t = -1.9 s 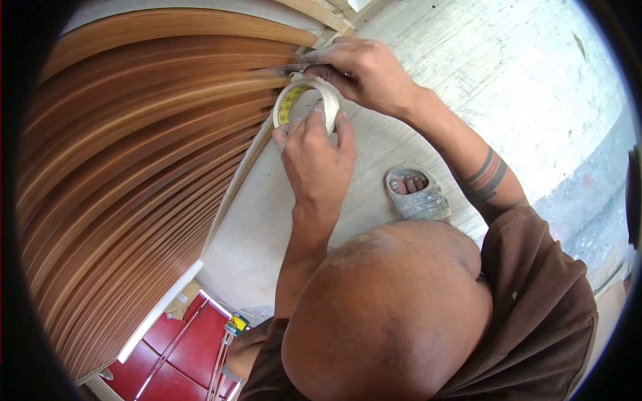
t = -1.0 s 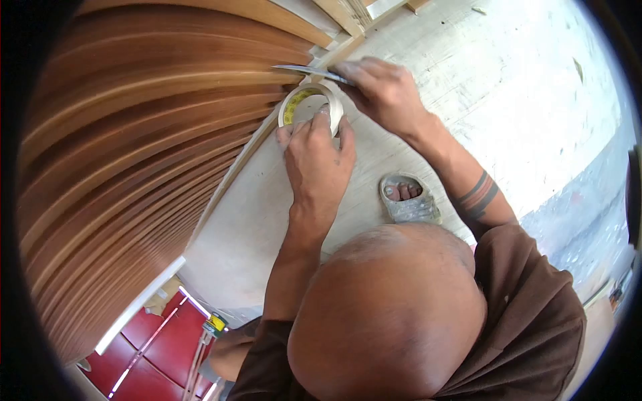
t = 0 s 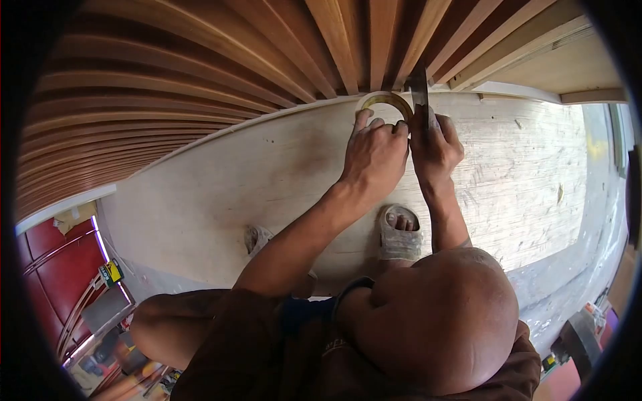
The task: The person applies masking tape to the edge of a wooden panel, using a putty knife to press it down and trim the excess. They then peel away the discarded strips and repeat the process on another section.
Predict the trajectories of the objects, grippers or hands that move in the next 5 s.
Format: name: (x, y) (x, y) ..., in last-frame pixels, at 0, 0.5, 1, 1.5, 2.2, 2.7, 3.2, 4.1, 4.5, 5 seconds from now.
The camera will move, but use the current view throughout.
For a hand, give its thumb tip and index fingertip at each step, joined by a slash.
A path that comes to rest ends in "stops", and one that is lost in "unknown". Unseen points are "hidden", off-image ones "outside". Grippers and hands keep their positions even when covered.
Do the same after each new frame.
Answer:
left hand: (399, 143)/(400, 134) (389, 142)/(389, 137) (383, 146)/(392, 143) (380, 154)/(390, 147) (373, 146)/(382, 139) (371, 142)/(379, 140) (369, 145)/(379, 142) (404, 153)/(407, 140) (404, 149)/(405, 136) (403, 147)/(406, 134)
right hand: (417, 115)/(423, 102) (407, 115)/(416, 97) (413, 116)/(422, 100) (412, 107)/(416, 110) (405, 107)/(413, 104) (407, 112)/(412, 110) (407, 109)/(411, 111) (424, 113)/(428, 100) (433, 111)/(435, 99) (435, 110)/(437, 99)

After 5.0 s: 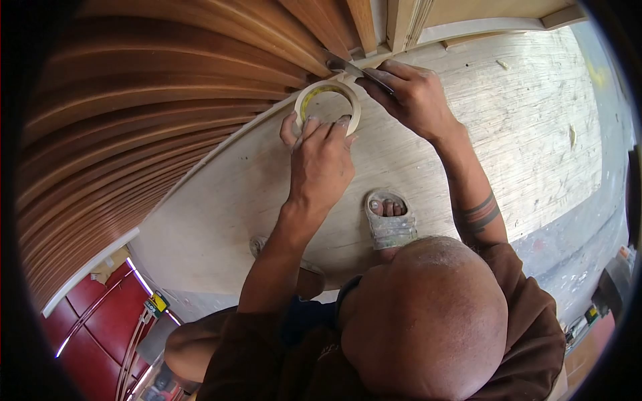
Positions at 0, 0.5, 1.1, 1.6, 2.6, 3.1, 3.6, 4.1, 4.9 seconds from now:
roll of masking tape: (328, 110) (329, 110) (326, 111) (326, 108) (319, 113) (316, 115) (313, 119) (307, 115) (317, 117)
metal putty knife: (359, 73) (359, 74) (356, 69) (356, 70) (368, 87) (363, 78) (356, 81) (358, 110) (367, 87)
left hand: (347, 138)/(346, 122) (348, 137)/(347, 123) (346, 138)/(344, 122) (349, 136)/(347, 121) (344, 136)/(339, 123) (343, 140)/(336, 124) (341, 141)/(334, 128) (333, 140)/(326, 124) (346, 128)/(334, 122)
right hand: (368, 85)/(366, 71) (364, 87)/(361, 72) (367, 81)/(367, 70) (361, 79)/(360, 67) (372, 100)/(373, 83) (368, 89)/(370, 74) (360, 91)/(362, 78) (364, 123)/(364, 108) (372, 100)/(376, 89)

